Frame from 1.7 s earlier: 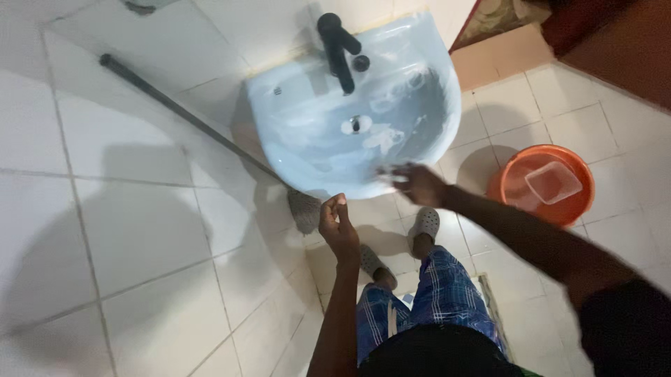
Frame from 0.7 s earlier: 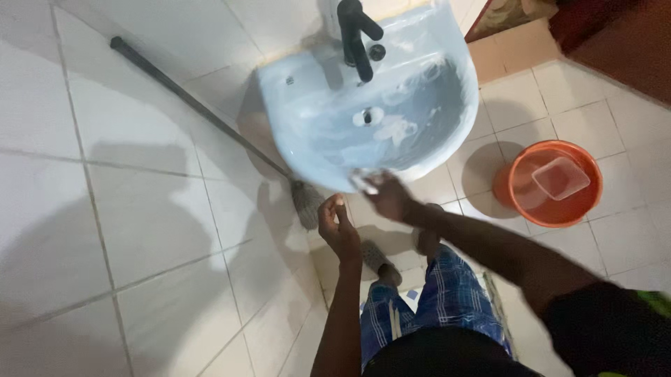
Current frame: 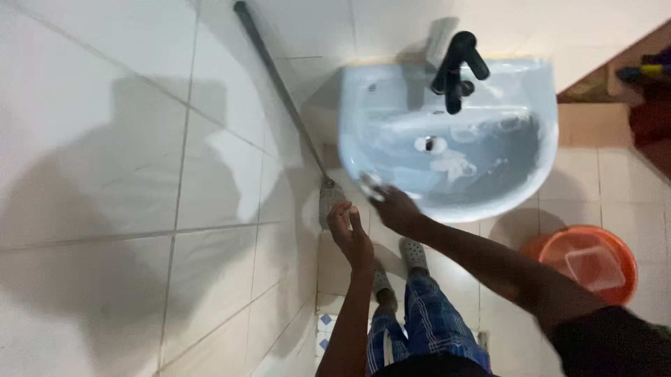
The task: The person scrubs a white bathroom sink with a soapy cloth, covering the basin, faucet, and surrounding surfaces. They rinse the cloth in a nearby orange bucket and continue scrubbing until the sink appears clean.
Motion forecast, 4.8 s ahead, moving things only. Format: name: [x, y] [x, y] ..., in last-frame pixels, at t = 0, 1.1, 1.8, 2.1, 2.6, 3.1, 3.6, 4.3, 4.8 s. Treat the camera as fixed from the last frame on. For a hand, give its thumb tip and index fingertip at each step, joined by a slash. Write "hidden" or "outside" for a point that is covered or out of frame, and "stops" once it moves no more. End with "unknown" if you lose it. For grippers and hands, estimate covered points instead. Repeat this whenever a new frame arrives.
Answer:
soapy white cloth: [371, 185] [346, 125] [344, 81] [348, 89] [349, 109] [340, 135] [343, 141] [352, 170] [369, 185]
left hand: [352, 210]/[349, 204] [322, 178]/[322, 174] [325, 167]/[325, 164] [325, 163]/[328, 162] [322, 160]/[324, 158] [318, 163]/[322, 161] [317, 162]/[320, 161] [321, 165]/[324, 167] [322, 170]/[325, 168]
right hand: [380, 210]/[369, 198] [336, 136]/[332, 114] [342, 108]/[337, 105] [336, 119]/[334, 113] [338, 133]/[339, 123] [333, 157]/[328, 140] [334, 170]/[335, 164] [356, 199]/[340, 174] [371, 220]/[361, 202]

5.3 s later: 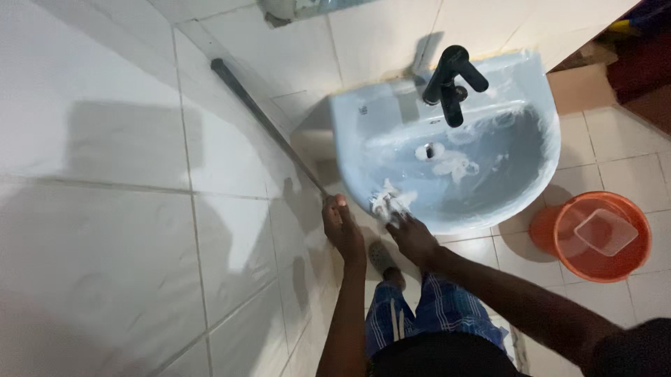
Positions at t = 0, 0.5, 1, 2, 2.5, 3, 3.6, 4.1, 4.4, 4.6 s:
soapy white cloth: [391, 202] [384, 203] [358, 180] [403, 203] [380, 185] [459, 208] [520, 173] [516, 170] [446, 200] [427, 208]
left hand: [341, 203]/[341, 199] [345, 205]/[347, 202] [341, 215]/[338, 207] [363, 212]/[366, 209] [376, 217]/[378, 208] [394, 217]/[394, 210] [448, 220]/[448, 213] [467, 212]/[462, 205] [431, 211]/[428, 207] [389, 206]/[387, 204]
right hand: [397, 241]/[383, 224] [391, 235]/[378, 220] [356, 203]/[349, 186] [424, 219]/[399, 214] [381, 210]/[376, 203] [464, 222]/[446, 214] [508, 195]/[510, 187] [513, 198]/[508, 187] [435, 221]/[439, 207] [432, 213]/[422, 205]

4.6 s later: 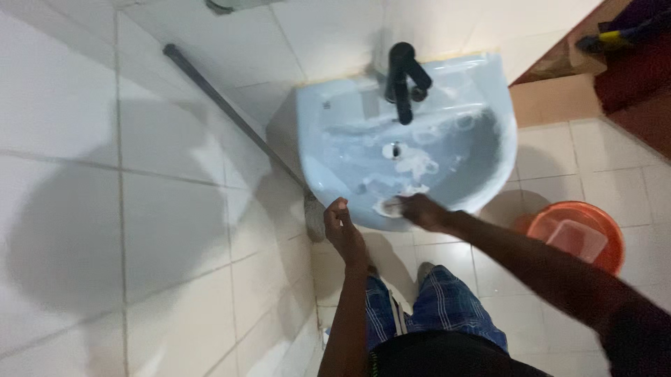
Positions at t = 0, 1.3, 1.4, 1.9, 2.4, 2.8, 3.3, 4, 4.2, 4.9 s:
soapy white cloth: [392, 206] [399, 145] [363, 143] [350, 145] [348, 154] [354, 183] [350, 180] [392, 150] [354, 175] [315, 152]
left hand: [343, 203]/[346, 201] [309, 165]/[316, 165] [306, 168]/[313, 167] [309, 164]/[315, 163] [318, 167]/[323, 165] [310, 170]/[316, 168] [317, 174]/[322, 174] [324, 172]/[328, 171] [324, 174]/[328, 172] [294, 169]/[301, 163]
right hand: [396, 212]/[388, 204] [376, 163]/[384, 157] [347, 163]/[352, 158] [332, 172]/[335, 164] [333, 179]/[335, 178] [348, 198]/[349, 192] [339, 196]/[338, 193] [373, 175]/[378, 163] [345, 202]/[340, 193] [308, 177]/[308, 169]

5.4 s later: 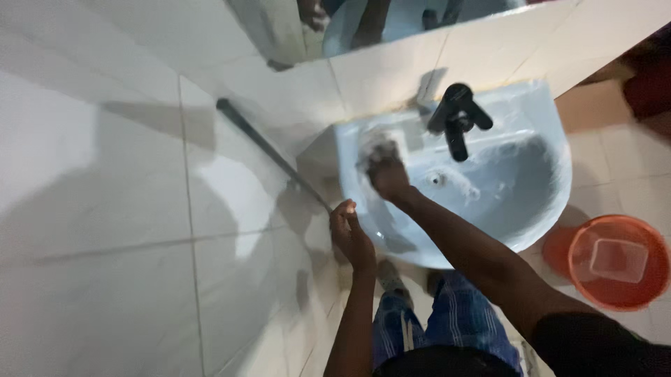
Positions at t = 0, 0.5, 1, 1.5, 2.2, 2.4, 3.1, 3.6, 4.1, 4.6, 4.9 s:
soapy white cloth: [380, 145] [404, 133] [397, 135] [403, 128] [410, 129] [399, 130] [344, 154] [402, 135] [385, 161] [403, 163] [399, 173]
left hand: [349, 208]/[352, 203] [355, 208]/[359, 205] [355, 207]/[358, 203] [356, 209]/[359, 205] [348, 210]/[352, 206] [348, 209]/[351, 207] [347, 212]/[350, 207] [349, 211]/[353, 206] [359, 211]/[362, 208] [360, 216]/[364, 213] [352, 218]/[356, 214]
right hand: [368, 172]/[369, 167] [376, 154]/[396, 136] [373, 163]/[385, 151] [371, 157]/[389, 127] [372, 159]/[396, 144] [379, 151]/[389, 140] [344, 190]/[339, 179] [392, 155]/[390, 143] [382, 180]/[380, 172] [399, 168]/[394, 167] [394, 184]/[407, 172]

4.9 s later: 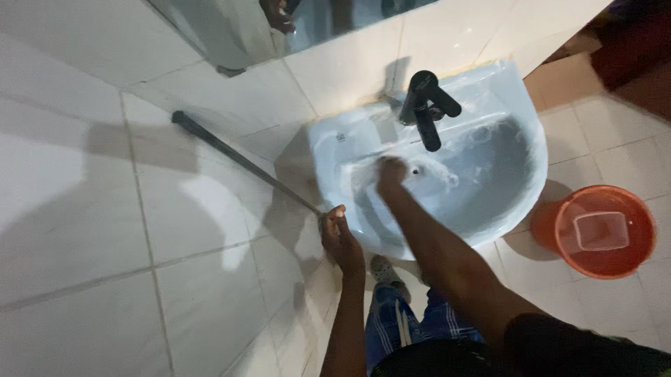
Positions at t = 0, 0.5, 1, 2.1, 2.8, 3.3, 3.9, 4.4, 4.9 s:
soapy white cloth: [386, 162] [380, 164] [396, 155] [434, 157] [416, 165] [420, 165] [406, 176] [430, 154] [403, 183]
left hand: [338, 214]/[343, 209] [335, 210]/[338, 206] [333, 209]/[336, 204] [389, 211]/[391, 209] [395, 210]/[394, 208] [393, 208]/[392, 207] [393, 206]/[393, 205] [387, 205]/[388, 205] [381, 205]/[385, 205]
right hand: [382, 173]/[394, 160] [378, 167]/[386, 162] [380, 167]/[383, 168] [420, 181]/[424, 179] [409, 176]/[406, 168] [426, 168]/[423, 161] [405, 202]/[398, 191] [429, 173]/[428, 167] [404, 199]/[405, 199]

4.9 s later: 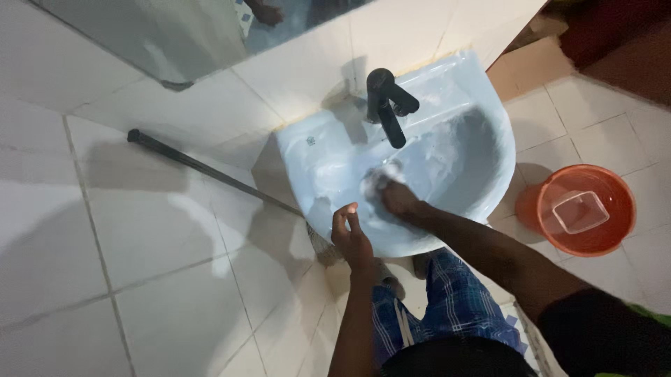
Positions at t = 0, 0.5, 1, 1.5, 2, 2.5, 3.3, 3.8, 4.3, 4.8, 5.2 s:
soapy white cloth: [380, 180] [384, 172] [405, 157] [442, 150] [436, 155] [355, 187] [384, 184] [357, 203] [368, 185] [389, 201] [365, 194]
left hand: [350, 208]/[355, 207] [352, 207]/[358, 206] [353, 207]/[358, 205] [345, 207]/[349, 205] [349, 213]/[352, 211] [347, 211]/[349, 208] [346, 214]/[350, 212] [345, 211]/[348, 210] [339, 212]/[342, 210] [335, 210]/[338, 209] [342, 206]/[345, 207]
right hand: [382, 196]/[383, 195] [386, 180]/[381, 175] [406, 167]/[410, 165] [436, 178]/[434, 169] [438, 178]/[436, 174] [345, 223]/[338, 210] [397, 188]/[397, 184] [362, 227]/[366, 229] [376, 202]/[372, 196] [396, 226]/[393, 215] [371, 207]/[369, 199]

